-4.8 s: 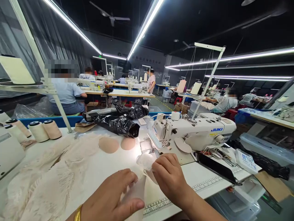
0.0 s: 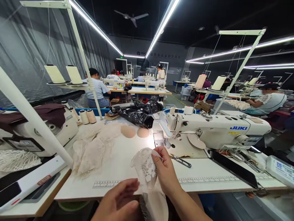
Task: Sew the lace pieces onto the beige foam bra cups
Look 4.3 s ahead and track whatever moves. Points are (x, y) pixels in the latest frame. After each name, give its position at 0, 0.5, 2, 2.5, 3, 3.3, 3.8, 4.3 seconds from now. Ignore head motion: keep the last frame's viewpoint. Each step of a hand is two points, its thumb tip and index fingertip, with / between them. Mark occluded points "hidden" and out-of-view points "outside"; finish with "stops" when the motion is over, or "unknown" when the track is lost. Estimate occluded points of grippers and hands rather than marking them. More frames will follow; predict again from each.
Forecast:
lace piece with beige foam cup: (149, 179) (154, 197) (155, 150) (151, 150) (153, 146) (157, 153) (162, 149) (163, 149)
right hand: (153, 152)/(153, 155) (155, 165)/(157, 166) (157, 161)/(153, 156) (155, 150)/(153, 150) (146, 144)/(143, 136) (160, 146)/(156, 143) (171, 149)/(165, 149) (174, 148)/(167, 149)

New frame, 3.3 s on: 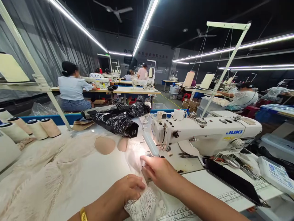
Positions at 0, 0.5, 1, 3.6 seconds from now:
lace piece with beige foam cup: (142, 181) (149, 171) stops
left hand: (142, 204)/(144, 209) (147, 178)/(142, 181) (144, 177)/(142, 179) unknown
right hand: (147, 166)/(140, 163) (160, 167)/(154, 169) (165, 165)/(156, 167) (162, 177)/(161, 179)

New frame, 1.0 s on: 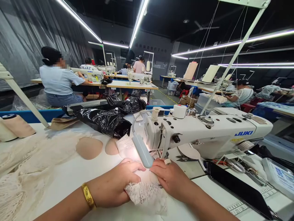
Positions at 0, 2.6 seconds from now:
right hand: (161, 173)/(150, 176) (157, 192)/(155, 193)

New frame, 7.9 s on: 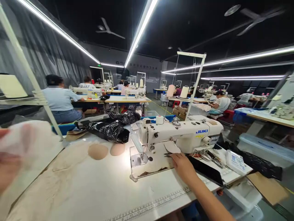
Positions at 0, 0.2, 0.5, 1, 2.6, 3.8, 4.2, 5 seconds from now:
sheer cream lace piece: hidden hidden (86, 186) (88, 193) outside (97, 202) (106, 192) (126, 206)
black thread snips: (169, 155) (170, 157) (163, 168) (135, 194) (81, 163) (140, 175) (158, 169) (166, 164)
right hand: (175, 159)/(169, 157) (173, 158)/(170, 159) (163, 167)/(161, 170) (124, 196)/(131, 206) (51, 177)/(58, 168) (139, 177)/(142, 184) (158, 172)/(158, 164) (126, 180)/(130, 188)

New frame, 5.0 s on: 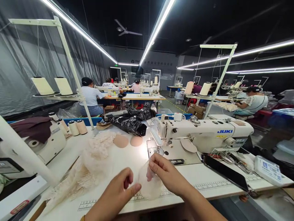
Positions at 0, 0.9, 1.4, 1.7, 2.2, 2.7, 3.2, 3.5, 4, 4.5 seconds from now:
sheer cream lace piece: (150, 182) (152, 168) (155, 172) (155, 172) (155, 187) (145, 161) (150, 155) (150, 155) (149, 152) (144, 145)
beige foam bra cup: (136, 141) (138, 139) (152, 159) (156, 160) (153, 183) (146, 159) (152, 154) (153, 154) (152, 152) (148, 145)
left hand: (142, 185)/(133, 185) (141, 139)/(140, 136) (148, 155)/(146, 158) (150, 157)/(150, 157) (157, 180)/(154, 177) (143, 167)/(143, 169) (149, 160)/(152, 164) (151, 159)/(154, 162) (155, 155)/(157, 158) (156, 152)/(158, 153)
right hand: (149, 162)/(152, 169) (161, 149)/(164, 156) (165, 147)/(162, 155) (160, 158)/(161, 156) (159, 171)/(157, 164) (155, 160)/(155, 166) (165, 157)/(159, 160) (165, 157)/(159, 159) stops

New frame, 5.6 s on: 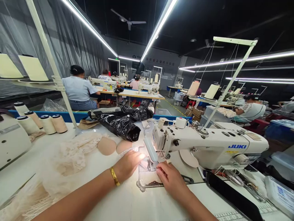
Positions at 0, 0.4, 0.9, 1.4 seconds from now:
sheer cream lace piece: (137, 157) (127, 191) (127, 209) (131, 217)
beige foam bra cup: (138, 158) (132, 192) (130, 212) outside
left hand: (139, 160)/(145, 162) (129, 198)/(140, 198) (123, 193)/(126, 187) (127, 211)/(136, 201)
right hand: (159, 168)/(156, 170) (138, 199)/(141, 188) unknown

